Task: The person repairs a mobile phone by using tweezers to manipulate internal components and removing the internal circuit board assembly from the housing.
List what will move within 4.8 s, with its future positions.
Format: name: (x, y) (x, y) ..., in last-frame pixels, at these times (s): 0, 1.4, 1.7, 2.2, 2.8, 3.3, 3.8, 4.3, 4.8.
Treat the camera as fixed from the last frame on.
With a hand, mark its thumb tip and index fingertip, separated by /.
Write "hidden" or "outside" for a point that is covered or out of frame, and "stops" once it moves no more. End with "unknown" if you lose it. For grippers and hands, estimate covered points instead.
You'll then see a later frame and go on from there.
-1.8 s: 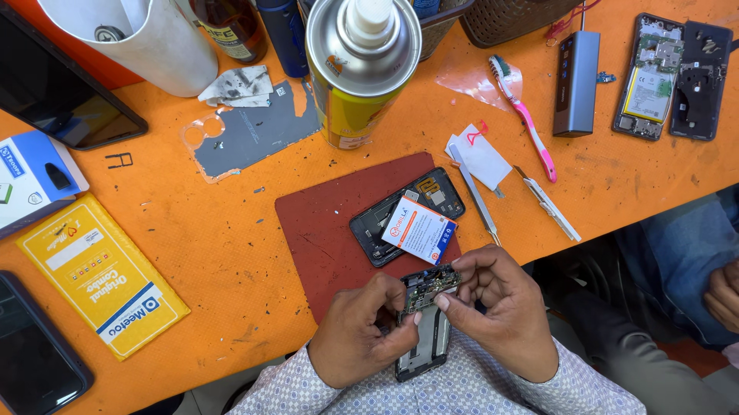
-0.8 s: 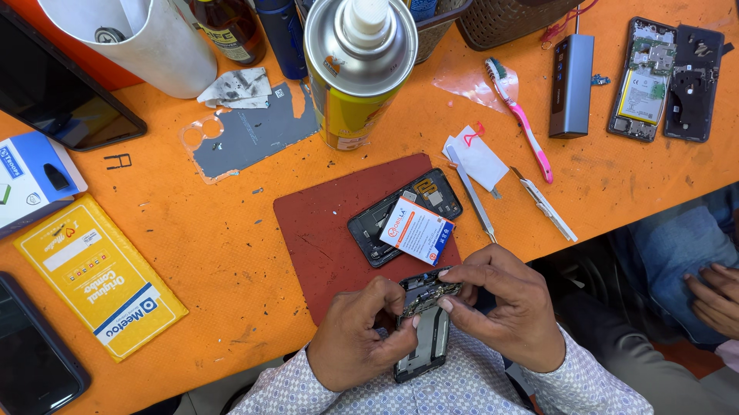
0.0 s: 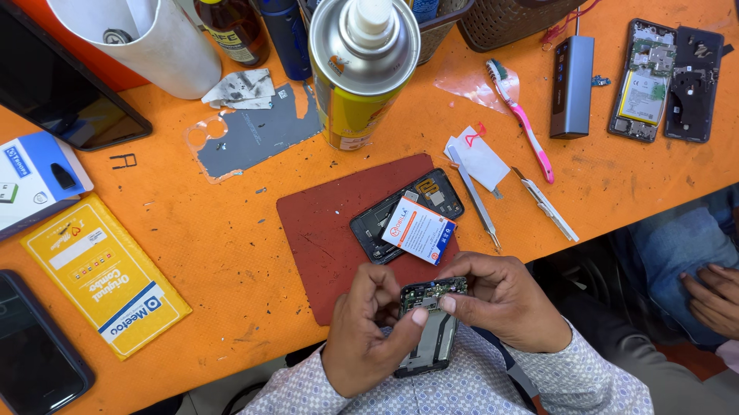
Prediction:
phone chassis with circuit board: (428, 325) (431, 332) (436, 334) (434, 333) (438, 310) (438, 308) (433, 329) (435, 336) (436, 340)
left hand: (424, 311)/(400, 290) (430, 317)/(424, 303) (437, 321)/(426, 307) (436, 323)/(427, 307) (438, 325)/(429, 306) (436, 319)/(427, 311) (429, 308)/(425, 303) (441, 315)/(433, 302) (439, 319)/(431, 306)
right hand: (446, 301)/(436, 284) (444, 305)/(446, 301) (447, 298)/(451, 298) (447, 303)/(454, 301) (440, 308)/(448, 293) (436, 304)/(444, 293) (452, 306)/(436, 298) (455, 318)/(439, 308) (462, 320)/(439, 310)

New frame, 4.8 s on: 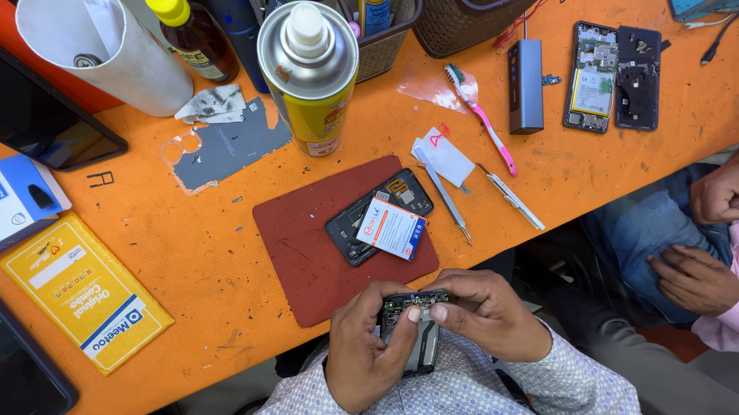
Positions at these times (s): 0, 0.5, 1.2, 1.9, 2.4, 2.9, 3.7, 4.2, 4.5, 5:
phone chassis with circuit board: (413, 331) (412, 328) (377, 309) (341, 311) (344, 307) (345, 309) (344, 299) (343, 296) (344, 296) (342, 310)
flat silver blade pry tool: (514, 199) (514, 199) (514, 199) (443, 264) (434, 271) (425, 278) (423, 299) hidden hidden hidden
left hand: (415, 310)/(407, 299) (416, 305)/(407, 292) (375, 276)/(374, 264) (348, 289)/(346, 279) (353, 287)/(351, 278) (354, 289)/(352, 281) (353, 287)/(349, 277) stops
right hand: (437, 310)/(416, 303) (437, 305)/(417, 301) (435, 271)/(424, 258) (424, 263)/(424, 247) (376, 287)/(373, 272) (376, 291)/(371, 275) (377, 303)/(365, 275) (379, 317)/(365, 284) (374, 312)/(363, 288) (371, 315)/(361, 290)

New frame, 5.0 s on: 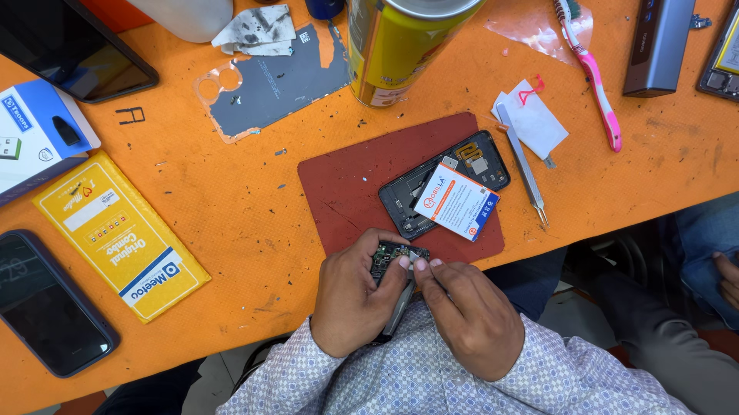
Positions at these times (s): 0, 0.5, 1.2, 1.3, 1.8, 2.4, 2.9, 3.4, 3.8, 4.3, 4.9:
phone chassis with circuit board: (395, 284) (392, 289) (417, 302) (417, 303) (418, 302) (420, 302) (418, 305) (415, 303) (414, 307) (415, 309) (415, 314)
left hand: (405, 257)/(400, 246) (402, 254)/(400, 245) (421, 260)/(418, 248) (420, 259)/(419, 246) (424, 262)/(416, 245) (435, 279)/(419, 242) (424, 279)/(412, 245) (424, 280)/(413, 245) (417, 280)/(408, 246) (420, 286)/(411, 253) (417, 287)/(412, 254)
right hand: (427, 292)/(421, 265) (504, 212)/(512, 186) (441, 264)/(429, 266) (444, 266)/(430, 266) (446, 287)/(438, 247) (452, 296)/(450, 261) (439, 291)/(437, 267) (441, 284)/(437, 264) (444, 287)/(436, 268) (443, 288)/(429, 282) (447, 295)/(434, 286)

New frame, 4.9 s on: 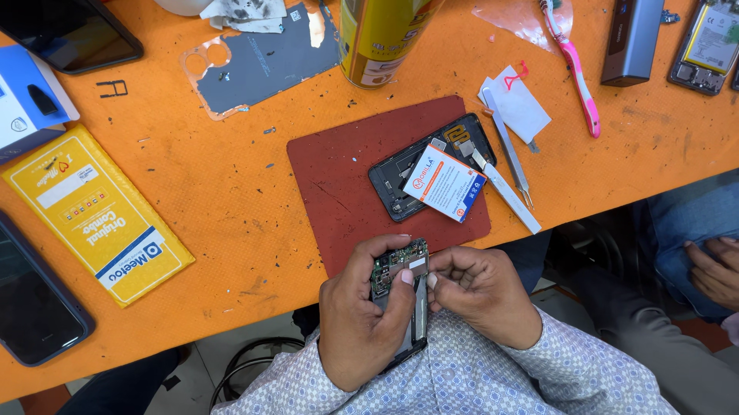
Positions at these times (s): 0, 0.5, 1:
left hand: (405, 272)/(400, 239) (399, 270)/(394, 240) (392, 267)/(383, 239)
right hand: (433, 283)/(421, 274) (430, 299)/(417, 283) (420, 327)/(409, 291)

